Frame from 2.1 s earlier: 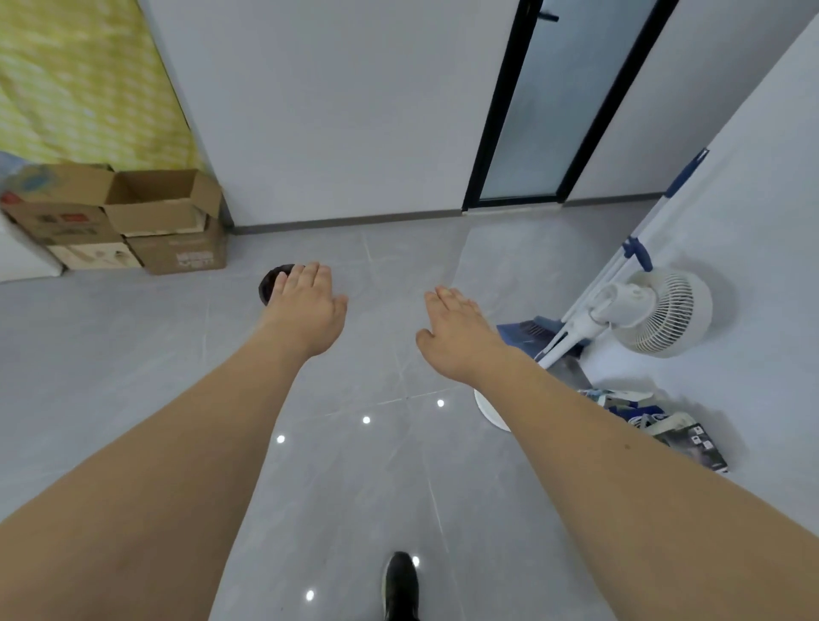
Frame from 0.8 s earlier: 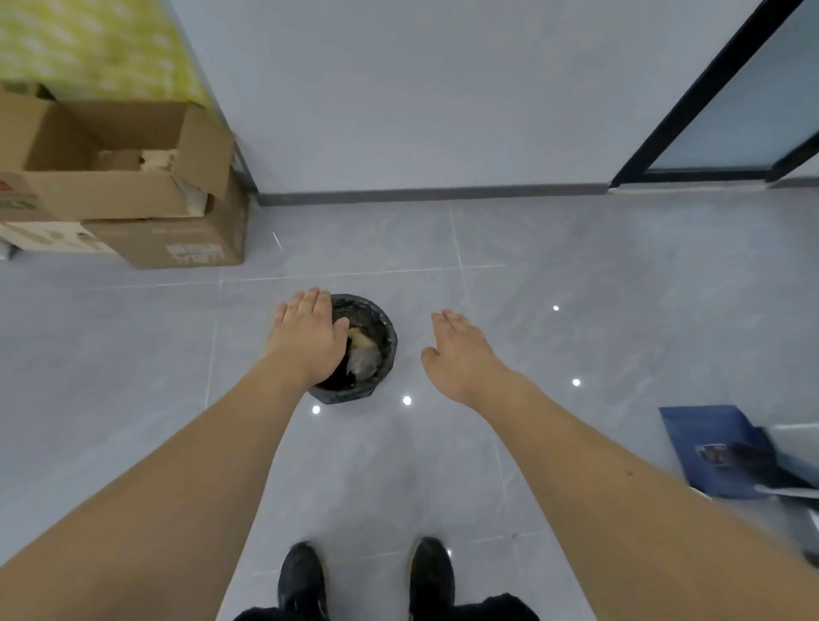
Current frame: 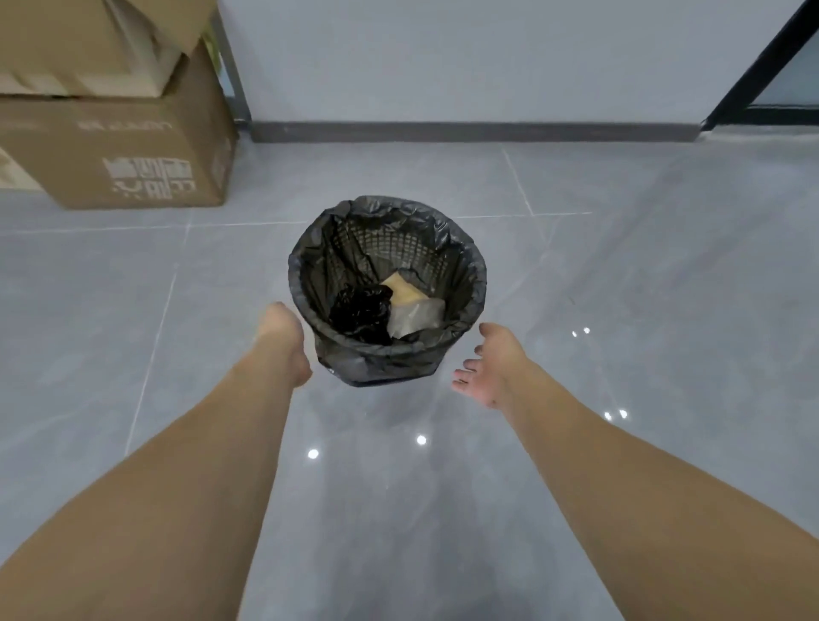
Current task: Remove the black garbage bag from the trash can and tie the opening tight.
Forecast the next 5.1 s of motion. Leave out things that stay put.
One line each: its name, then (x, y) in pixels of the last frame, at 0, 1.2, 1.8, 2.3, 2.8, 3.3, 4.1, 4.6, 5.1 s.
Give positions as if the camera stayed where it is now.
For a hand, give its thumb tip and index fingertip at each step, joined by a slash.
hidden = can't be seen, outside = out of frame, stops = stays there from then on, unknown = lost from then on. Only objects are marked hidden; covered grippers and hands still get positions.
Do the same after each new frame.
black garbage bag: (386, 291) (395, 300) (392, 294) (395, 284) (401, 268) (401, 260) (552, 174) (798, 282) (704, 379)
left hand: (284, 309)/(293, 328) (327, 344)/(337, 347) (305, 305)/(312, 310) (314, 250)/(298, 249) (301, 204)/(287, 207) (299, 202)/(301, 205) (470, 43)/(497, 10) (759, 122)/(806, 93) (570, 293)/(553, 300)
right hand: (474, 329)/(471, 351) (438, 356)/(431, 359) (447, 329)/(442, 332) (475, 261)/(483, 270) (477, 208)/(478, 223) (480, 206)/(484, 226) (716, 73)/(665, 73) outside (815, 335)/(759, 324)

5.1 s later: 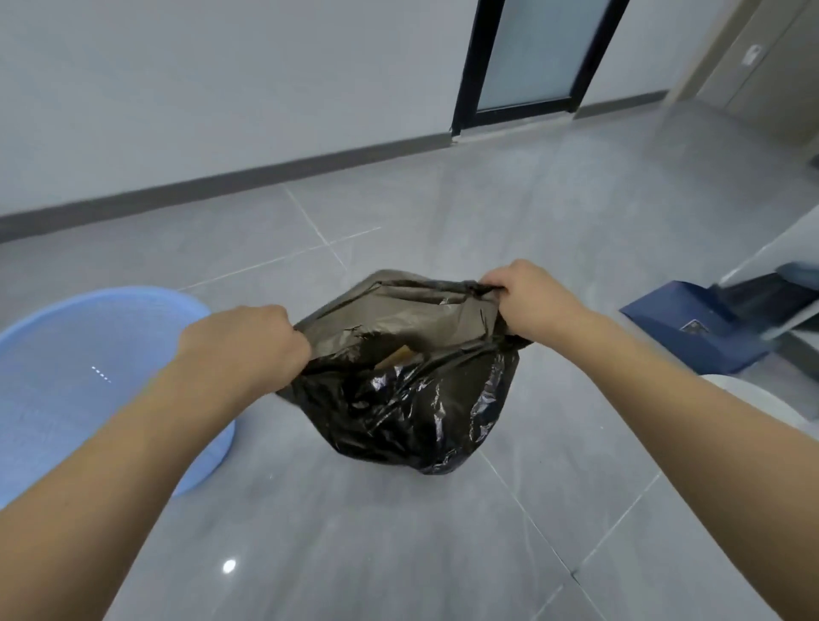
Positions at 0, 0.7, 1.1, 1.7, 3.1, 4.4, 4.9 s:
black garbage bag: (407, 374) (429, 404) (405, 402) (414, 418) (379, 430) (376, 401) (409, 395)
left hand: (289, 331)/(277, 343) (368, 377)/(376, 376) (302, 424)/(309, 413) (350, 433)/(317, 437) (282, 495)/(273, 498) (341, 497)/(337, 498) (396, 483)/(395, 480)
right hand: (506, 293)/(475, 296) (465, 386)/(469, 297) (500, 326)/(496, 323) (456, 358)/(451, 353) (498, 481)/(509, 496) (441, 370)/(442, 350) (459, 337)/(450, 326)

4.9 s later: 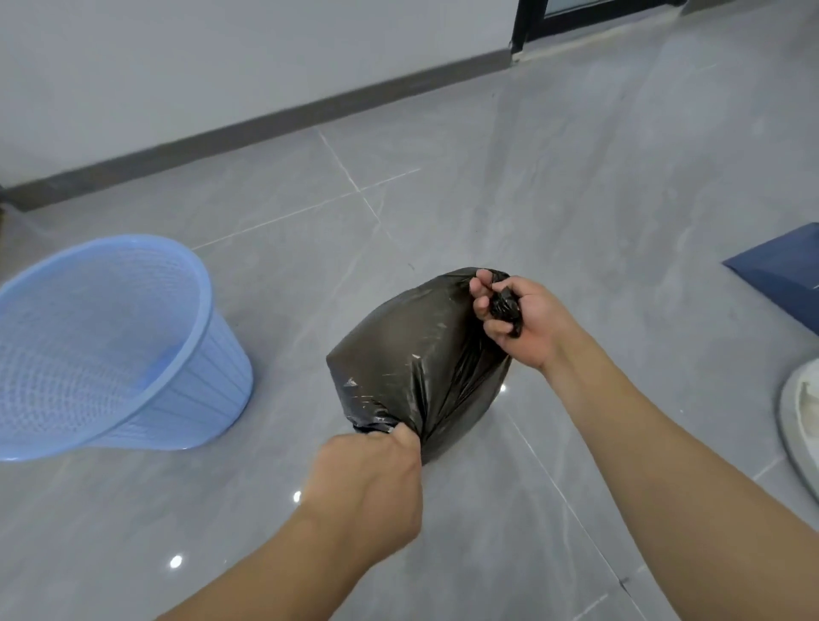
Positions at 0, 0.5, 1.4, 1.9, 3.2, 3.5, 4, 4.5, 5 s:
black garbage bag: (420, 361) (435, 349) (386, 383) (395, 376) (435, 387) (412, 399) (408, 361) (424, 384) (434, 392)
left hand: (395, 463)/(394, 461) (357, 428)/(373, 409) (317, 308)/(338, 306) (335, 312)/(357, 317) (370, 302)/(380, 296) (361, 314)/(375, 313) (367, 295)/(377, 293) (394, 300)/(410, 301) (435, 334)/(429, 320)
right hand: (490, 293)/(477, 279) (484, 274)/(472, 260) (383, 382)/(392, 379) (398, 364)/(392, 349) (394, 367)/(421, 365) (430, 341)/(424, 327) (462, 332)/(434, 305) (475, 354)/(449, 333) (489, 358)/(465, 338)

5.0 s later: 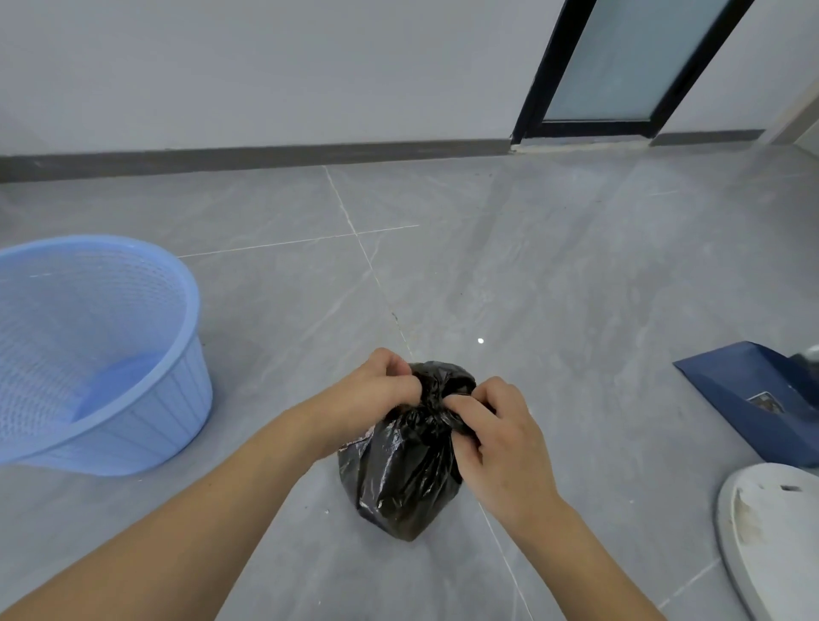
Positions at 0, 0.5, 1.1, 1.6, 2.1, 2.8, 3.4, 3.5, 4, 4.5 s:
black garbage bag: (409, 455) (413, 467) (426, 463) (407, 471) (402, 497) (406, 491) (399, 474) (395, 473) (385, 484) (391, 482)
left hand: (422, 395)/(415, 379) (385, 417)/(392, 388) (421, 423)/(416, 415) (316, 406)/(310, 438) (299, 467)/(339, 448) (354, 467)/(323, 502) (351, 482)/(354, 491) (346, 460)/(355, 460) (366, 426)/(377, 427) (373, 413)/(383, 420)
right hand: (468, 427)/(447, 403) (429, 434)/(404, 430) (448, 397)/(419, 411) (484, 395)/(498, 432) (461, 422)/(504, 456) (470, 406)/(481, 433) (416, 488)/(400, 491) (407, 495)/(407, 496) (403, 472)/(411, 469) (426, 453)/(427, 450)

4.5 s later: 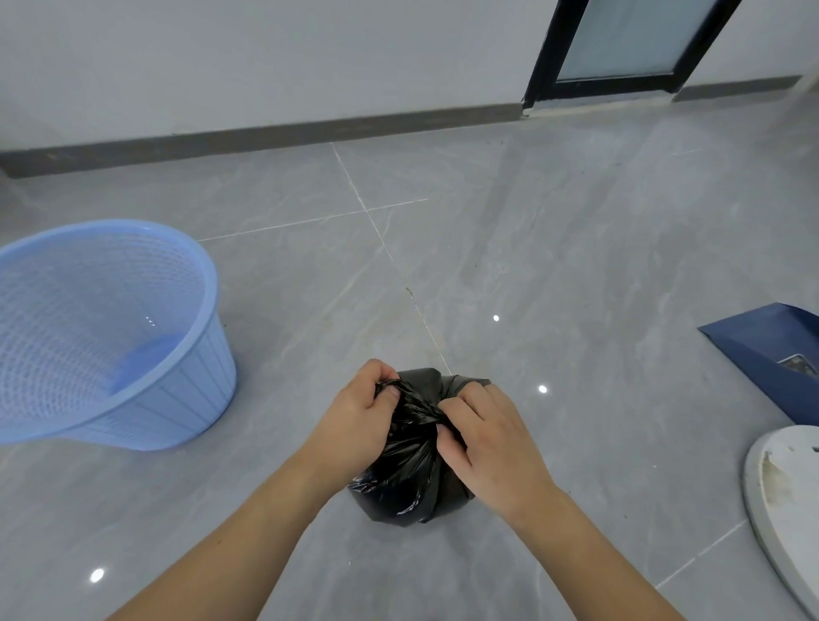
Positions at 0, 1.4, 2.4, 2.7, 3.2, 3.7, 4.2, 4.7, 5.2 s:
black garbage bag: (413, 448) (444, 477) (447, 468) (449, 466) (455, 464) (461, 460) (454, 457) (447, 450) (434, 439)
left hand: (393, 383)/(403, 389) (407, 438)/(411, 424) (433, 416)/(438, 405) (428, 417)/(429, 418) (440, 422)/(441, 416) (449, 444)/(445, 410) (442, 405)/(450, 407) (391, 404)/(397, 421) (415, 415)/(391, 378)
right hand: (447, 421)/(448, 417) (462, 421)/(458, 433) (463, 418)/(452, 421) (470, 421)/(455, 401) (475, 413)/(468, 424) (488, 407)/(470, 387) (492, 371)/(483, 369) (509, 361)/(507, 371) (471, 394)/(469, 385)

